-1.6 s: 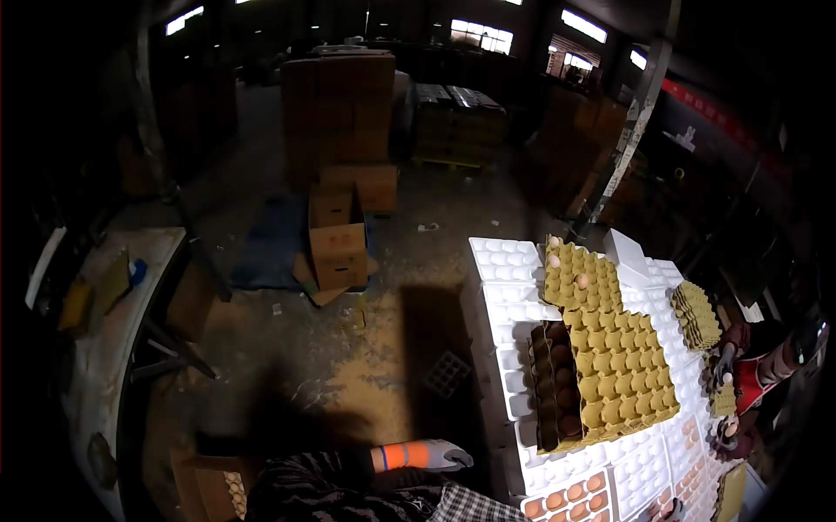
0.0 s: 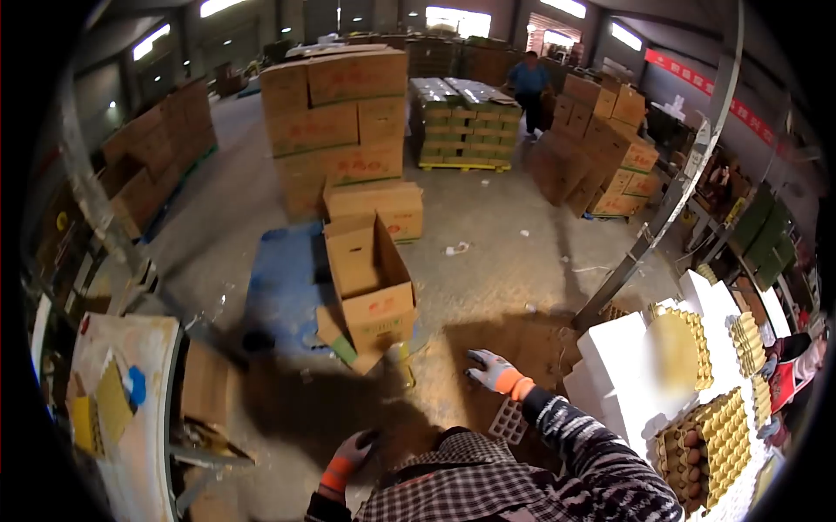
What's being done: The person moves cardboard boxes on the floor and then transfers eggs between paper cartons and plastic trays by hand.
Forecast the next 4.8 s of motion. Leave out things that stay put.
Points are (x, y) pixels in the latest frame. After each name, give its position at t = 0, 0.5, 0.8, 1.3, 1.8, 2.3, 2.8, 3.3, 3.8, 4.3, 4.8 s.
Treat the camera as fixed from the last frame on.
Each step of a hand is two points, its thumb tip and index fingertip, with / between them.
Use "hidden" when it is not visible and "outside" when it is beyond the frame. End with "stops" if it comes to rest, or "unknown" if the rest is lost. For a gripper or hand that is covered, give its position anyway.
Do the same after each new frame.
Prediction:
open cardboard box: (370, 287) (370, 287) (361, 286) (438, 250) (497, 208) (519, 163) (528, 182) stops
cardboard box with red and green print: (376, 207) (376, 207) (376, 207) (376, 207) (373, 203) (368, 212) (393, 192) (480, 176) (535, 96) (553, 122) (553, 122)

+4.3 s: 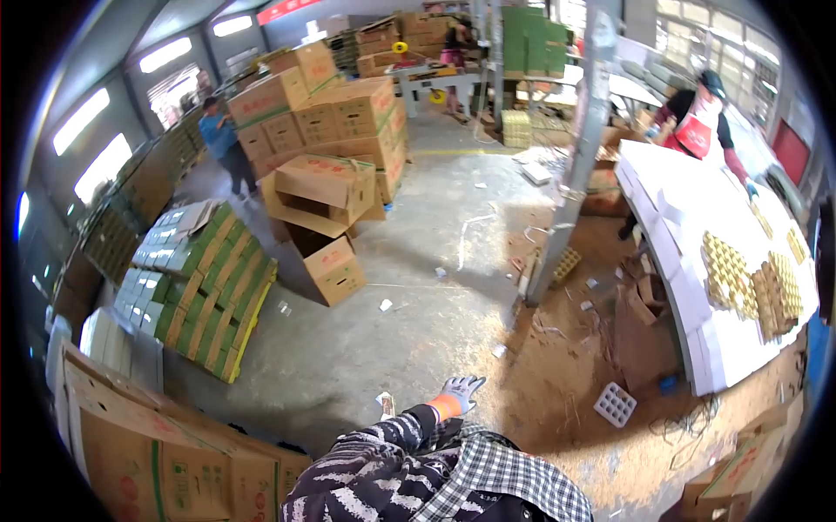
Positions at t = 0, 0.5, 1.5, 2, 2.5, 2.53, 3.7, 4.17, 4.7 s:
empty yellow paper egg tray: hidden (791, 286) (789, 284) (814, 329) (813, 312) (813, 307) (798, 289) stops
handful of brown eggs: hidden hidden hidden hidden hidden hidden (791, 297) (797, 312) (790, 320)
handful of brown eggs: hidden hidden hidden hidden hidden hidden (794, 316) (797, 304) (794, 297)
left hand: (473, 405)/(483, 377) (592, 425)/(606, 407) (781, 317)/(789, 301) unknown
right hand: (558, 496)/(563, 489) (597, 506)/(602, 498) (755, 446)/(763, 436) unknown

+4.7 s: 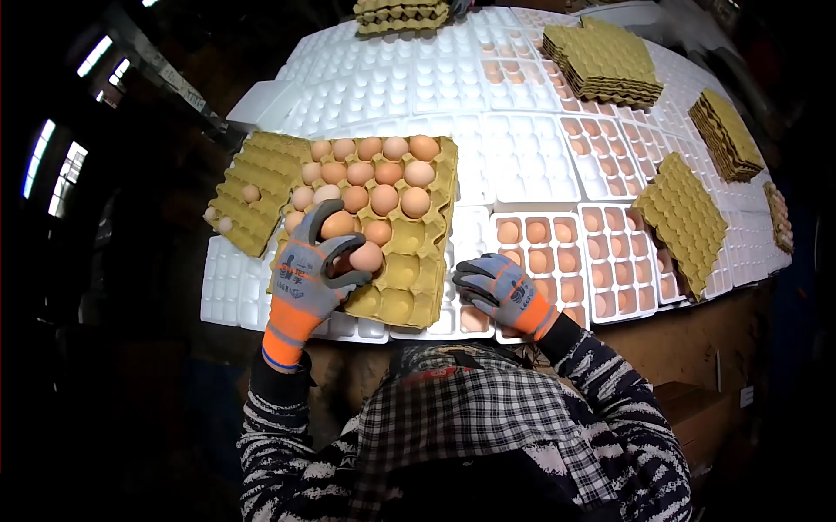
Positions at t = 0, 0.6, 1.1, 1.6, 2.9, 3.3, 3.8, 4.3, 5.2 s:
handful of brown eggs: (350, 241) (486, 218) hidden hidden hidden hidden hidden hidden hidden
handful of brown eggs: hidden hidden hidden (408, 181) (460, 140) (544, 188) (538, 190) stops
handful of brown eggs: hidden hidden hidden (313, 213) (358, 174) (371, 147) (512, 176) (546, 152) hidden
left hand: (365, 276)/(363, 240) (489, 223)/(498, 213) (439, 159)/(441, 140) (338, 242)/(324, 207) (358, 180)/(355, 160) (380, 163)/(374, 139) (512, 189)/(512, 177) (550, 155)/(547, 139) (324, 234)/(315, 224)
right hand: (472, 299)/(460, 280) (535, 246)/(535, 220) (534, 245)/(534, 217) (412, 216)/(414, 189) (451, 148)/(465, 133) (547, 193)/(548, 174) (552, 150)/(542, 136) (558, 146)/(554, 124) (352, 212)/(343, 189)

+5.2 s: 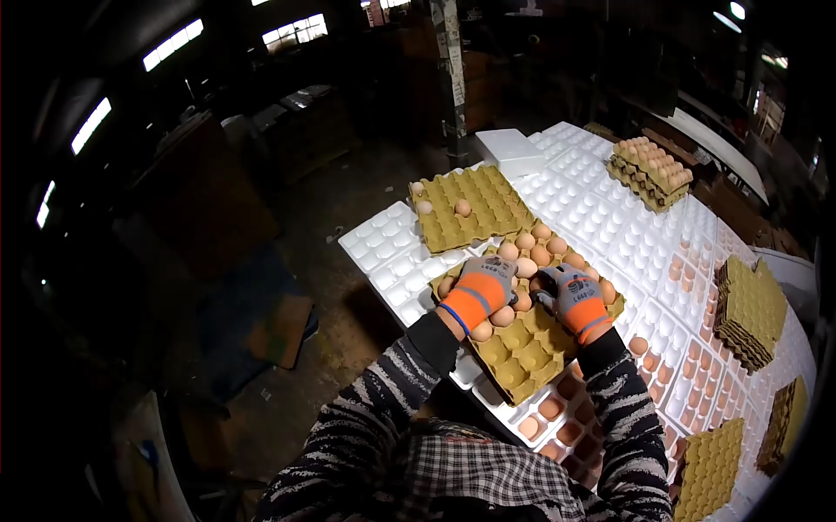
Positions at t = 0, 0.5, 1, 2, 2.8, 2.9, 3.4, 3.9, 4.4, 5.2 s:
handful of brown eggs: (546, 284) (532, 273) (534, 281) (684, 406) (675, 352) (673, 354) hidden hidden hidden hidden
handful of brown eggs: (503, 277) (505, 275) (470, 238) (578, 262) (665, 336) (664, 337) hidden hidden hidden hidden
handful of brown eggs: hidden hidden hidden hidden hidden hidden hidden (611, 294) (611, 279) (602, 261)
handful of brown eggs: hidden hidden hidden hidden hidden hidden hidden (543, 244) (526, 214) (541, 227)
left hand: (508, 290)/(505, 278) (511, 288)/(513, 269) (481, 244)/(481, 238) (576, 276)/(580, 256) (667, 341)/(669, 332) (666, 342)/(670, 332) (684, 290)/(694, 285) (540, 257)/(558, 241) (531, 215)/(537, 209) (534, 236)/(550, 221)
right hand: (538, 294)/(544, 274) (529, 277)/(522, 254) (540, 294)/(525, 266) (680, 412)/(691, 399) (677, 345)/(682, 334) (689, 344)/(696, 330) (651, 359)/(653, 349) (622, 306)/(628, 283) (606, 272)/(612, 259) (600, 264)/(613, 260)

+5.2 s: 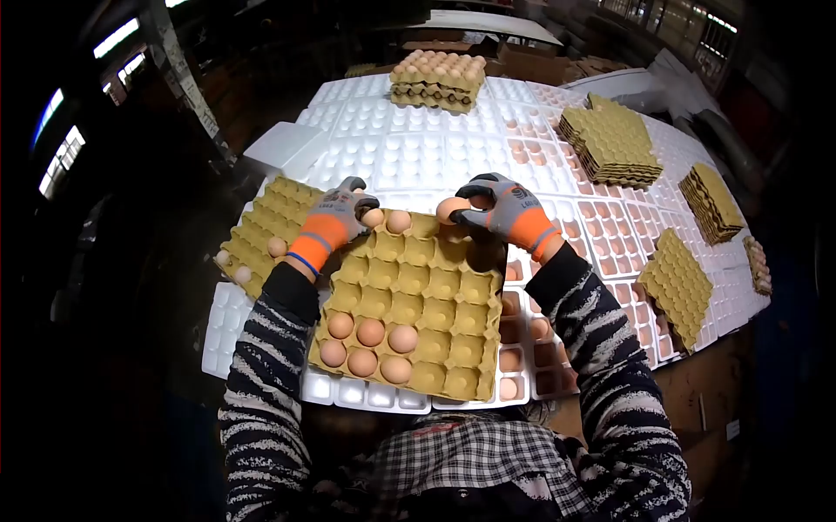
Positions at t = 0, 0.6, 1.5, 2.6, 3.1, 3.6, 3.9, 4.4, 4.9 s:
handful of brown eggs: (458, 209) (569, 212) hidden hidden hidden hidden hidden hidden hidden
handful of brown eggs: (367, 213) (510, 165) (539, 168) hidden hidden hidden hidden hidden hidden
handful of brown eggs: hidden hidden hidden (400, 333) (381, 302) (398, 353) (534, 248) (572, 181) hidden
handful of brown eggs: hidden hidden hidden (335, 328) (327, 351) (350, 350) (337, 335) (478, 171) (477, 170)
left hand: (367, 228)/(372, 200) (513, 179)/(513, 158) (548, 165)/(548, 158) (332, 334)/(342, 306) (330, 368)/(329, 330) (344, 376)/(355, 340) (354, 365)/(351, 323) (488, 189)/(483, 157) (482, 172)/(482, 164)
right hand: (460, 215)/(468, 198) (564, 204)/(559, 199) (570, 161)/(577, 149) (418, 336)/(388, 321) (400, 327)/(364, 296) (422, 365)/(389, 347) (540, 236)/(513, 233) (563, 182)/(564, 173) (506, 169)/(500, 154)

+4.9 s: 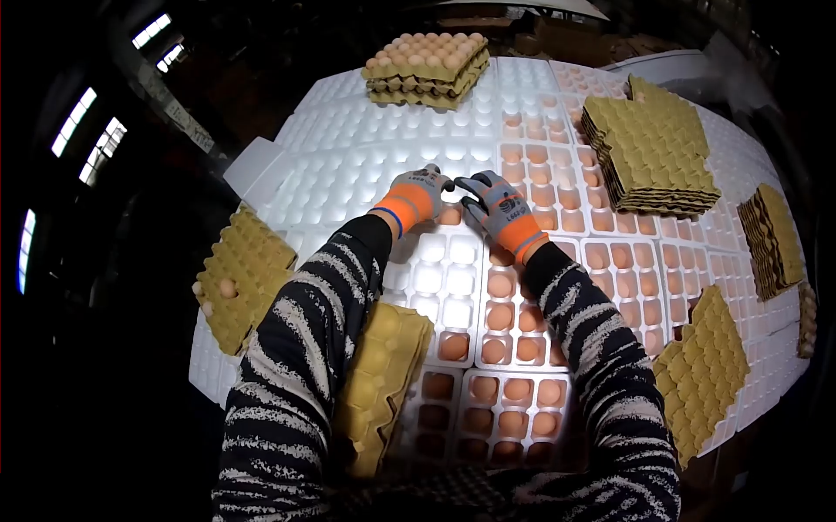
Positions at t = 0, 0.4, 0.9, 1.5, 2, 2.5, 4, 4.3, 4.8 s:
yellow paper egg tray: (372, 385) (372, 385) (372, 385) (324, 373) (249, 294) (670, 300) (695, 411) stops
yellow paper tray full of eggs: hidden hidden hidden hidden (305, 441) (305, 441) (277, 404) (305, 412) (543, 412)
handful of brown eggs: (440, 198) (458, 199) hidden hidden hidden hidden hidden hidden hidden
brown egg: (297, 292) (297, 292) (297, 292) (341, 210) hidden hidden hidden hidden hidden
left hand: (442, 203)/(449, 189) (474, 184)/(480, 161) (277, 259)/(297, 227) (249, 392)/(244, 359) (197, 362)/(185, 328) (347, 447)/(350, 354) (235, 366)/(252, 350) (249, 373)/(260, 358) (449, 400)/(465, 372)
right hand: (471, 201)/(464, 179) (508, 180)/(514, 149) (465, 198)/(461, 168) (348, 232)/(339, 202) (395, 328)/(377, 254) (664, 470)/(663, 460) (374, 433)/(371, 409) (406, 449)/(396, 428) (653, 404)/(635, 387)

